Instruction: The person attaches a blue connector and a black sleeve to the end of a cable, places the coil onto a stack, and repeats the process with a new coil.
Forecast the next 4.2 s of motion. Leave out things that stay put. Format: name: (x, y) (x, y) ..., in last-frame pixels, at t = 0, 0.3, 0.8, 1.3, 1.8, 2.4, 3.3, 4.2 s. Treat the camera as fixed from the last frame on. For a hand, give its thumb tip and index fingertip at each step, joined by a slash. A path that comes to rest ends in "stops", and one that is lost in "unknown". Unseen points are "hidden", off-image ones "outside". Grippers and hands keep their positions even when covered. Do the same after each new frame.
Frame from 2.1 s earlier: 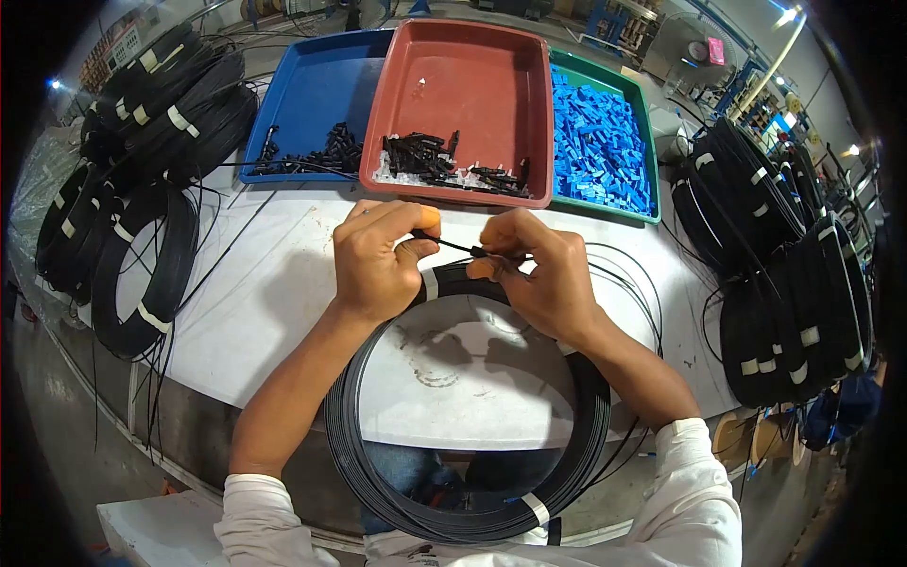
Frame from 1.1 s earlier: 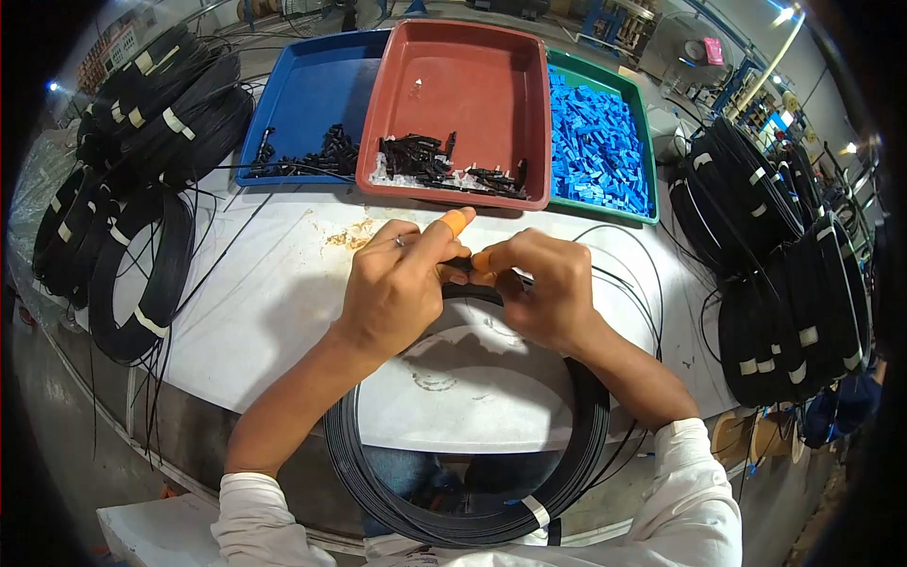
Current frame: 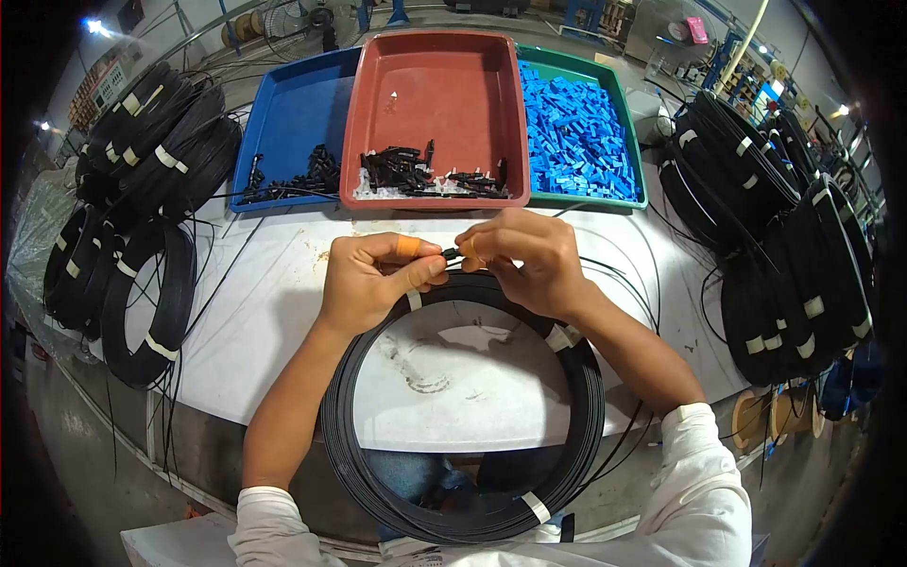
black connector sleeve: (452, 254) (461, 265) (461, 266) (458, 271) (450, 261) (446, 255) (436, 265) (441, 272)
left hand: (436, 260)/(438, 251) (444, 276)/(445, 263) (441, 279)/(441, 273) (441, 277)/(440, 278) (437, 271)/(440, 259) (435, 264)/(435, 258) (427, 273)/(414, 261) (431, 276)/(433, 270)
right hand: (478, 255)/(474, 239) (476, 270)/(474, 253) (478, 278)/(466, 251) (468, 283)/(460, 257) (472, 264)/(466, 251) (470, 255)/(466, 247) (462, 271)/(458, 258) (461, 285)/(462, 277)

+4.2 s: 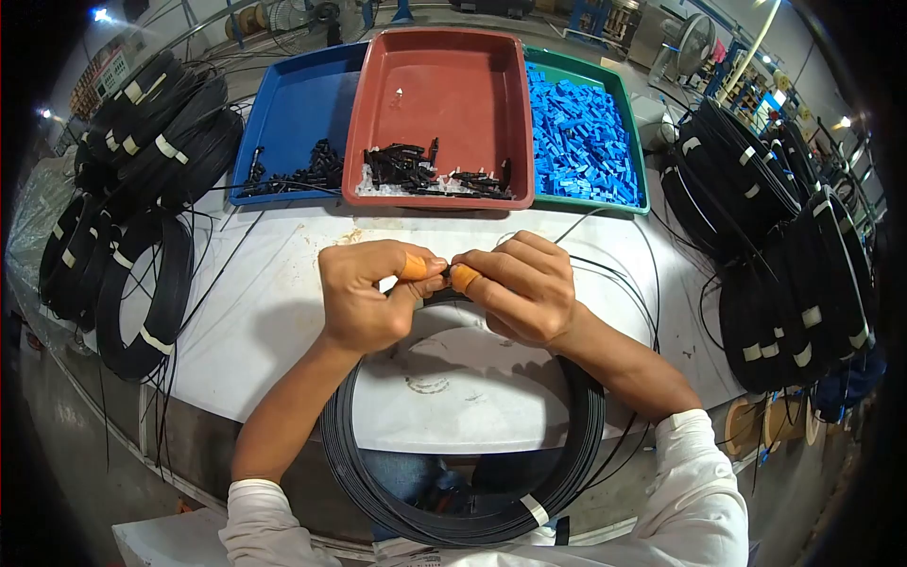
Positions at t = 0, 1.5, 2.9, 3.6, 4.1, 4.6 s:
black cable coil with white tape: (463, 415) (459, 414) (461, 387) (463, 390) (465, 402) (462, 408)
black connector sleeve: (446, 272) (441, 256) (473, 239) (475, 241) (484, 201) (466, 151)
left hand: (435, 276)/(438, 269) (407, 249)/(421, 249) (375, 186)/(385, 177) (384, 176)/(386, 170) (405, 142)/(399, 140) (406, 121)/(417, 111)
right hand: (466, 285)/(468, 277) (449, 271)/(452, 253) (507, 252)/(484, 237) (501, 248)/(486, 234) (518, 213)/(498, 194) (485, 163)/(470, 137)

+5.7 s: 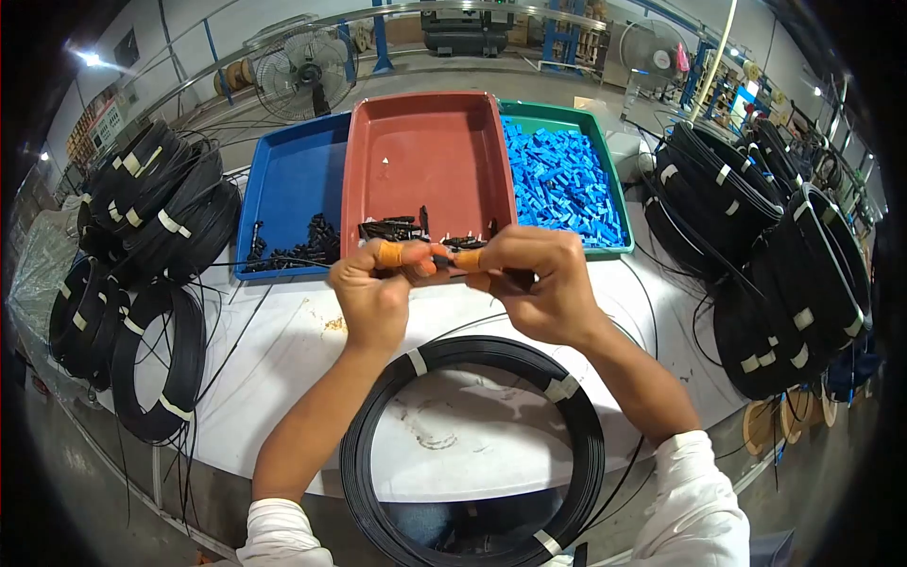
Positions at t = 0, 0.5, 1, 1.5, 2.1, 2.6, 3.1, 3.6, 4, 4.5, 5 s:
black cable coil with white tape: (472, 455) (480, 454) (481, 456) (483, 455) (496, 439) (498, 439) (502, 445) (504, 447) (496, 451) (471, 458) (468, 464)
black connector sleeve: (446, 262) (464, 309) (464, 298) (462, 295) (479, 322) (480, 323) (474, 325) (477, 323) (471, 325) (482, 317) (482, 297)
blue connector housing: hidden hidden hidden hidden hidden hidden hidden hidden hidden (439, 266) (386, 310)
left hand: (422, 263)/(424, 256) (439, 303)/(453, 306) (451, 297)/(443, 286) (444, 300)/(449, 288) (445, 303)/(448, 287) (573, 238)/(597, 232) (555, 198)/(570, 198) (563, 220)/(583, 225) (565, 212)/(572, 205) (444, 284)/(427, 269) (390, 321)/(374, 309)
right hand: (487, 277)/(467, 265) (504, 315)/(486, 309) (506, 295)/(485, 293) (505, 301)/(480, 292) (487, 335)/(478, 319) (486, 332)/(476, 317) (486, 336)/(475, 322) (486, 334)/(476, 320) (483, 335)/(473, 319) (482, 326)/(474, 313) (485, 304)/(472, 288)

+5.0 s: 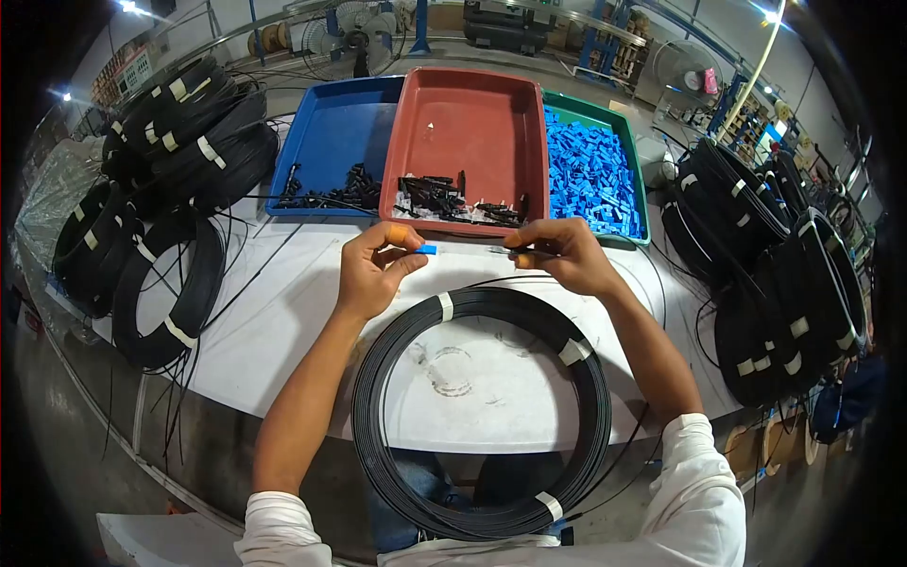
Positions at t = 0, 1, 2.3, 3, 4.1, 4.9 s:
black connector sleeve: (516, 251) (477, 267) (474, 282) (474, 301) (479, 282) (482, 287)
blue connector housing: (425, 249) (430, 258) (450, 291) (456, 305) (447, 284) (454, 290)
left hand: (427, 261)/(413, 247) (430, 262)/(419, 253) (450, 286)/(452, 283) (456, 301)/(465, 299) (455, 296)/(441, 274) (459, 298)/(451, 279)
right hand: (518, 258)/(508, 241) (487, 276)/(473, 261) (499, 286)/(474, 271) (515, 321)/(463, 296) (500, 288)/(503, 271) (504, 293)/(503, 275)

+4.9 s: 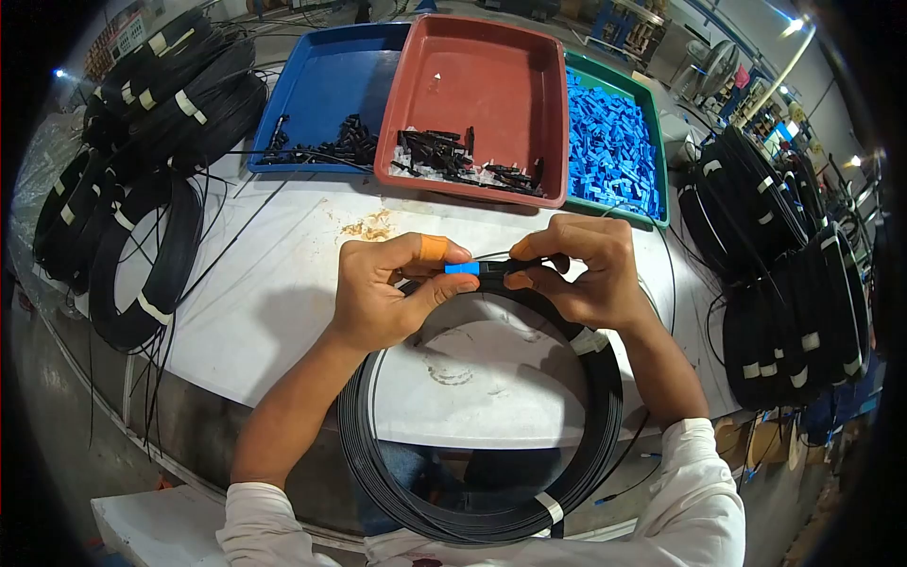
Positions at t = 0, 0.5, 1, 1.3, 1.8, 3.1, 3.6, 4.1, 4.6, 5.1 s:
black connector sleeve: (496, 266) (504, 265) (499, 269) (501, 268) (504, 278) (475, 278) hidden hidden hidden hidden
blue connector housing: (462, 268) (472, 267) (470, 272) (473, 271) (476, 287) (460, 280) (456, 278) (454, 275) stops
left hand: (468, 279)/(459, 255) (470, 282)/(445, 223) (468, 290)/(450, 228) (466, 285)/(431, 221) (474, 298)/(440, 244) (432, 274)/(454, 256) (439, 273)/(428, 238) (445, 279)/(434, 243) (435, 272)/(436, 242) (435, 267)/(433, 237)
right hand: (522, 275)/(524, 254) (508, 275)/(522, 258) (507, 273)/(524, 274) (512, 275)/(530, 275) (510, 274)/(526, 285) (474, 294)/(484, 285) (479, 296)/(481, 288) (473, 297)/(476, 294) (476, 288)/(475, 285) (473, 288)/(478, 285)

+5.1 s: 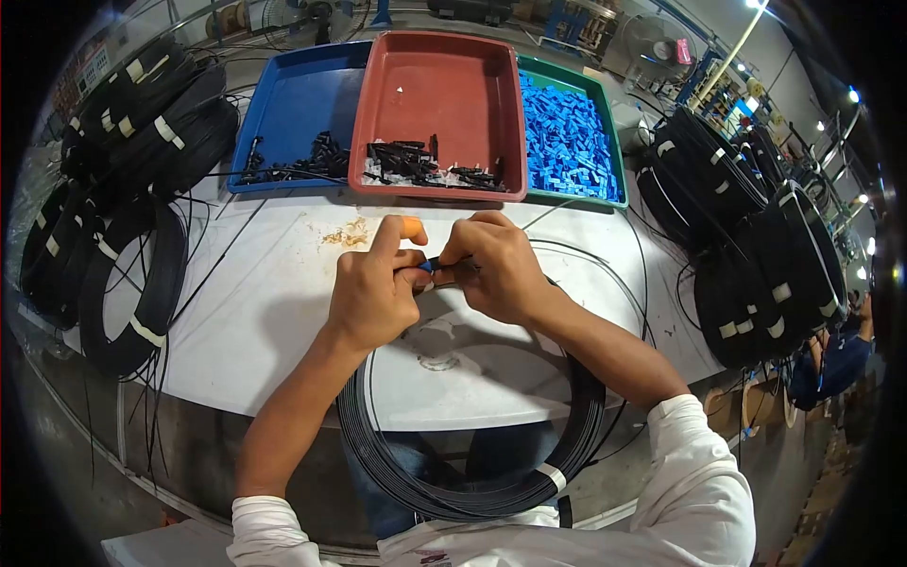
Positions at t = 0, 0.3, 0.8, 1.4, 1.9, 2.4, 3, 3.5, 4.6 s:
black cable coil with white tape: (472, 393) (470, 392) (470, 393) (472, 392) (472, 390) (472, 388) (471, 389) (477, 392) (488, 416)
blue connector housing: (427, 265) (434, 272) (431, 271) (429, 273) (430, 273) (428, 272) (433, 272) (435, 265) (443, 288)
left hand: (414, 261)/(411, 231) (415, 272)/(411, 236) (415, 272)/(411, 237) (413, 269)/(411, 241) (411, 261)/(418, 238) (413, 263)/(421, 246) (416, 268)/(407, 236) (422, 253)/(407, 216) (325, 483)/(365, 448)
right hand: (450, 275)/(454, 271) (458, 271)/(461, 280) (451, 282)/(459, 280) (453, 277)/(453, 284) (459, 284)/(452, 274) (455, 283)/(460, 279) (456, 277)/(463, 280) (455, 273)/(453, 247) (471, 524)/(468, 494)

